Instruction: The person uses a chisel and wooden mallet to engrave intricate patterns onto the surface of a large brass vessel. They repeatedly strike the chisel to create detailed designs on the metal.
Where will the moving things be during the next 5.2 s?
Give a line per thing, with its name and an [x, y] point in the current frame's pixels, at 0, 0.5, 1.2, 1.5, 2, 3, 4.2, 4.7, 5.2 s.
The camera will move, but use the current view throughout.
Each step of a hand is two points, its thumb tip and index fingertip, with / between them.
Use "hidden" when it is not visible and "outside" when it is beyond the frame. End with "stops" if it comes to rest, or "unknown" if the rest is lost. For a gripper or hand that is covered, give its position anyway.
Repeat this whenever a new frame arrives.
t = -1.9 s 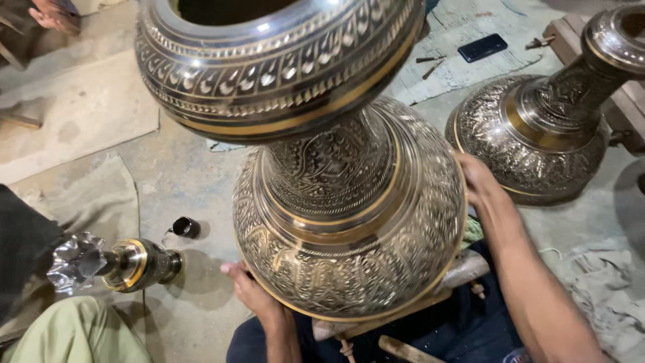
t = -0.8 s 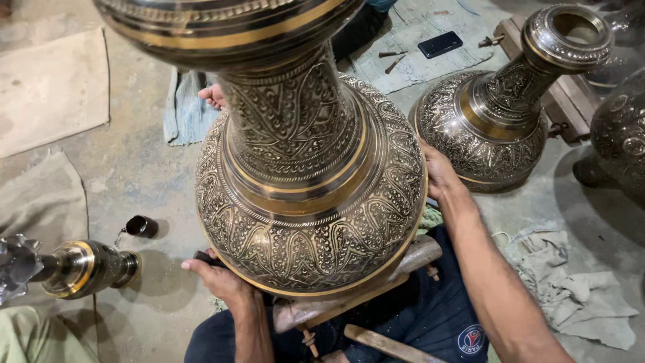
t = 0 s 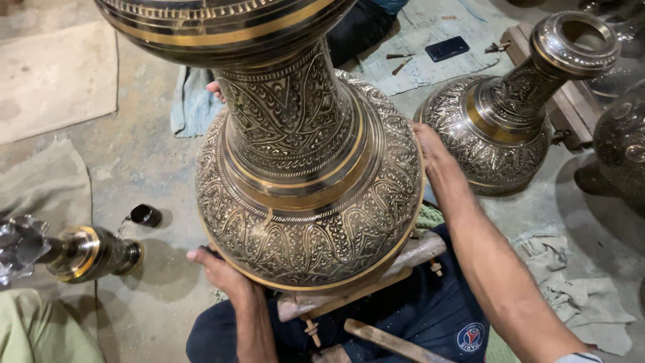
large engraved brass vessel: [297, 146] [295, 148] [300, 153] [311, 162] [296, 150] stops
flat wooden mallet stick: [400, 346] [400, 346] [400, 346] [400, 346] [400, 346] [368, 285] [199, 268] [202, 268] [195, 280]
small dark metal chisel: [209, 251] [211, 253] [201, 264] [196, 270] [189, 279] [198, 289] [218, 289] [226, 289] hidden
left hand: [188, 255]/[221, 238] [193, 256]/[222, 239] [198, 256]/[228, 237] [200, 253]/[229, 235] [180, 277]/[178, 277] [220, 287]/[192, 274] [233, 288]/[208, 274] [236, 289]/[212, 277] [238, 289]/[221, 277]
right hand: [397, 123]/[386, 120] [413, 139]/[399, 137] [416, 139]/[408, 136] [426, 147]/[416, 146] [442, 184]/[444, 160] [418, 323]/[397, 269] [253, 256]/[237, 236] [253, 246]/[238, 230] [222, 254]/[231, 234]

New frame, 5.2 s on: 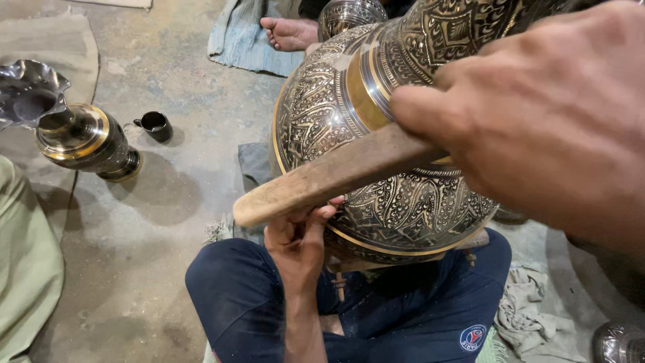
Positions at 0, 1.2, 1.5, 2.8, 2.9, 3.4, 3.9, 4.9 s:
flat wooden mallet stick: [373, 159] [344, 175] [313, 203] [307, 212] [352, 201] [373, 196] [333, 219] [405, 226]
left hand: [326, 207]/[313, 189] [330, 215]/[300, 198] [330, 215]/[312, 204] [330, 220]/[322, 214] [329, 223]/[313, 210] [332, 223]/[323, 222] [326, 228]/[323, 218] [354, 233]/[344, 231]
right hand: [433, 136]/[436, 123] [407, 138]/[405, 128] [415, 154]/[422, 144] [410, 171]/[402, 145] [425, 156]/[425, 148] [459, 173]/[454, 163] [450, 192]/[450, 173] [477, 198]/[467, 172]

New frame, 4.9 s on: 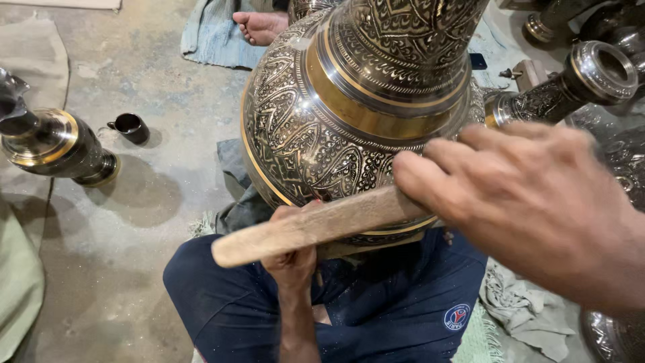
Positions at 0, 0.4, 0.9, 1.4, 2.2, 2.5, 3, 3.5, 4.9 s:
flat wooden mallet stick: [358, 213] [356, 186] [320, 241] [324, 238] [336, 232] [319, 254] [386, 227] [362, 213] [516, 267]
small dark metal chisel: hidden hidden [308, 201] [307, 205] [313, 208] [313, 213] [326, 211] hidden [399, 216]
left hand: [318, 225]/[303, 224] [315, 206]/[299, 202] [331, 204]/[299, 183] [340, 202]/[307, 186] [340, 224]/[306, 199] [340, 211]/[317, 194] [344, 218]/[313, 207] [310, 218]/[285, 200] [367, 208]/[406, 201]
right hand: [428, 179]/[415, 153] [470, 217]/[453, 148] [446, 211]/[427, 169] [463, 206]/[462, 186] [456, 201]/[459, 183] [454, 208]/[456, 187] [447, 202]/[459, 183] [468, 212]/[483, 187] [470, 282]/[486, 279]

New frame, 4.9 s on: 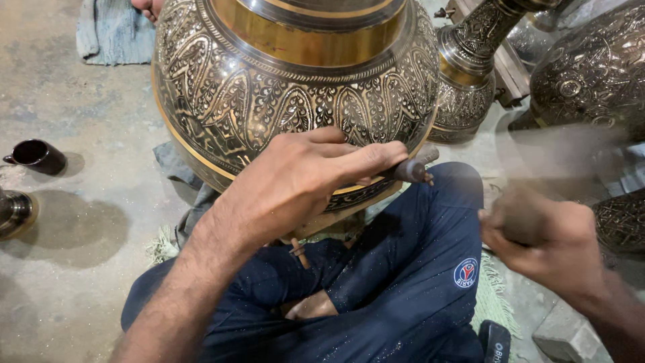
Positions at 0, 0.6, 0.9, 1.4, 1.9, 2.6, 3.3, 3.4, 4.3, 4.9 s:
flat wooden mallet stick: [529, 197] [495, 192] [458, 191] [451, 196] [499, 237] [528, 149] [577, 207] [516, 212] [439, 217] [468, 239]
small dark metal chisel: [398, 168] [399, 176] [396, 179] [390, 185] [384, 191] [348, 141] [374, 174] [377, 174] [378, 200] [379, 216]
left hand: [357, 171]/[403, 147] [357, 183]/[399, 151] [351, 181]/[403, 150] [347, 196]/[396, 157] [354, 207]/[389, 169] [331, 167]/[354, 115] [343, 177]/[384, 146] [342, 177]/[385, 150] [355, 182]/[399, 178] [346, 190]/[390, 194]
right hand: [484, 227]/[500, 219] [482, 208]/[495, 178] [474, 220]/[486, 203] [473, 224]/[483, 205] [479, 213]/[486, 213] [509, 238]/[516, 197] [505, 223]/[524, 203] [483, 220]/[495, 221] [450, 225]/[450, 210] [446, 209]/[456, 204]

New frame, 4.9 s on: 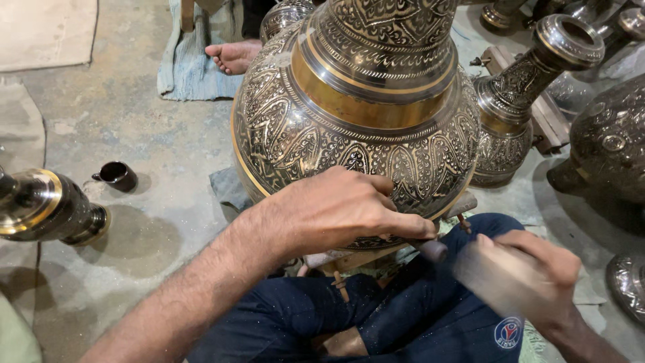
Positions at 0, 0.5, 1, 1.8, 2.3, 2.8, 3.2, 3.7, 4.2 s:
flat wooden mallet stick: [504, 277] [474, 269] [549, 197] [512, 254] [489, 241] [515, 261] [485, 243] [598, 289] [503, 259]
small dark metal chisel: [423, 245] [423, 244] [395, 199] [402, 222] [400, 226] [399, 229] [392, 230] [383, 230] [378, 228]
left hand: [393, 218]/[434, 226] [391, 216]/[434, 224] [354, 204]/[399, 175] [369, 217]/[410, 198] [368, 220]/[410, 201] [355, 248]/[404, 204] [354, 248]/[400, 209] [358, 236]/[389, 207] [344, 244]/[380, 210]
right hand: [483, 245]/[493, 242] [479, 266]/[488, 250] [529, 261]/[546, 238] [508, 237]/[517, 220] [522, 245]/[525, 226] [519, 254]/[524, 232] [526, 250]/[529, 231] [522, 267]/[517, 246] [513, 245]/[521, 228]

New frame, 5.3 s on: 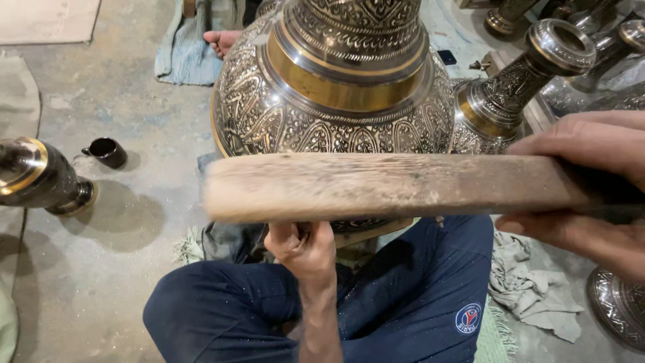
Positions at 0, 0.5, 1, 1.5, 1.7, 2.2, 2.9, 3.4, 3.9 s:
flat wooden mallet stick: [428, 187] [333, 248] [373, 199] [313, 243] [324, 244] [348, 263] [384, 224] [359, 246] [358, 251]
small dark metal chisel: hidden [303, 194] [304, 198] [305, 201] [307, 202] [309, 213] [315, 209] [297, 210] [301, 211]
left hand: [316, 198]/[298, 192] [290, 169]/[309, 157] [332, 209]/[299, 187] [330, 194]/[303, 182] [313, 208]/[298, 186] [309, 208]/[297, 190] [336, 208]/[310, 198] [277, 202]/[290, 190] [323, 212]/[302, 199]
right hand: [508, 229]/[503, 166] [483, 230]/[454, 164] [457, 181]/[450, 151] [467, 196]/[450, 162] [472, 200]/[455, 165] [464, 230]/[452, 192] [428, 206]/[448, 182] [469, 252]/[449, 189] [454, 231]/[459, 196]

